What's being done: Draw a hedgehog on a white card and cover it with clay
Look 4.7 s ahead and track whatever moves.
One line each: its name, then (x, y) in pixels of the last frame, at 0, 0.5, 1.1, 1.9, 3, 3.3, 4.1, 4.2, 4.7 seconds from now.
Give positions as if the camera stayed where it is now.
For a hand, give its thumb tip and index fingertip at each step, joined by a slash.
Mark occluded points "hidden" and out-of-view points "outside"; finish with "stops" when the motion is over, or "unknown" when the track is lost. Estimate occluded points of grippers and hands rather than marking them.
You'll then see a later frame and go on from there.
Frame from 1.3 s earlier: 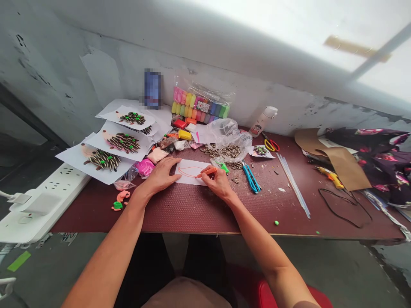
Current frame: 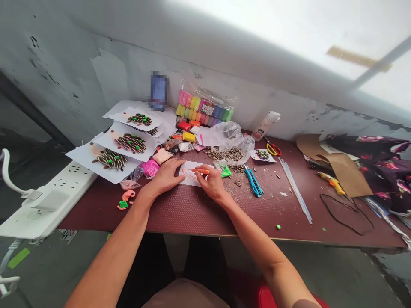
orange marker pen: (201, 171) (199, 171) (198, 175) (201, 172) (197, 177) (198, 175) (210, 166) stops
right hand: (196, 171)/(192, 171) (194, 171)/(191, 172) (192, 175)/(189, 176) (196, 172)/(192, 172) (191, 177)/(188, 178) (192, 176)/(189, 177) (204, 165)/(204, 172) stops

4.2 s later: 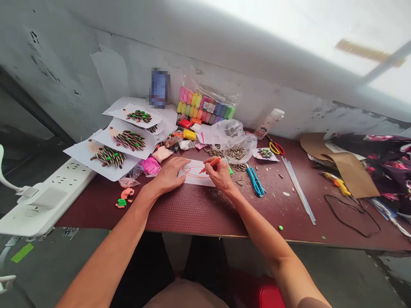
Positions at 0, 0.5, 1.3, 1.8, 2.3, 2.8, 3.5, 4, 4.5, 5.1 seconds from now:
orange marker pen: (211, 164) (211, 167) (208, 171) (205, 174) (207, 174) (208, 173) (195, 166) stops
right hand: (204, 164)/(204, 168) (205, 163)/(203, 170) (203, 169)/(203, 177) (198, 173)/(198, 179) (201, 172)/(201, 179) (201, 171)/(199, 178) (188, 165)/(190, 168) stops

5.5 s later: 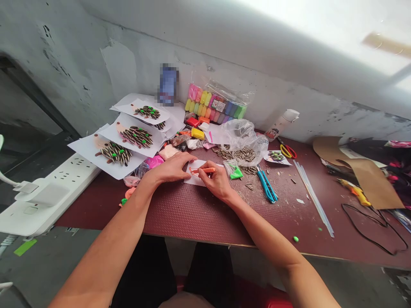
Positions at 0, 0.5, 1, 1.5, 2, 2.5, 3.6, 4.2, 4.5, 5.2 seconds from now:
orange marker pen: (205, 170) (202, 168) (202, 169) (203, 167) (202, 167) (202, 168) (223, 174) (222, 177) stops
right hand: (199, 169)/(200, 174) (196, 168)/(198, 172) (196, 167)/(197, 173) (197, 166)/(198, 171) (195, 166)/(197, 170) (195, 166)/(196, 171) (217, 171)/(218, 179) (216, 175)/(218, 182) (217, 176)/(218, 183) (219, 177)/(220, 183)

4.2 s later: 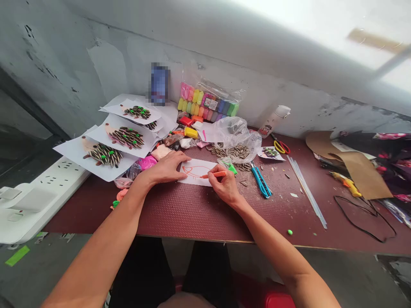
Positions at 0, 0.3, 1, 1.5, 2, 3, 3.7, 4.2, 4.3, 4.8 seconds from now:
orange marker pen: (215, 175) (216, 176) (218, 175) (218, 175) (219, 175) (206, 166) (206, 168) (204, 170) stops
right hand: (209, 173)/(212, 179) (211, 174)/(212, 181) (213, 174)/(214, 180) (213, 174)/(215, 180) (214, 174)/(217, 181) (200, 165)/(199, 170) (200, 166)/(200, 172) (198, 168)/(200, 174) stops

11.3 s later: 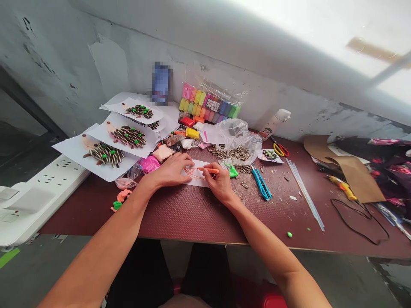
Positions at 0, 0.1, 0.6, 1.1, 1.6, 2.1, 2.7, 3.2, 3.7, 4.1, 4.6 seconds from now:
orange marker pen: (209, 169) (209, 170) (209, 171) (207, 172) (208, 172) (207, 174) (205, 175) (206, 175) (212, 173) (218, 170) (218, 163)
right hand: (203, 168)/(203, 173) (202, 168)/(203, 173) (202, 169)/(201, 173) (202, 170)/(202, 175) (202, 171)/(201, 175) (201, 172)/(201, 177) (199, 174)/(199, 178) (199, 174)/(200, 178) (206, 170)/(204, 176) (212, 168)/(211, 174) (211, 162)/(208, 166)

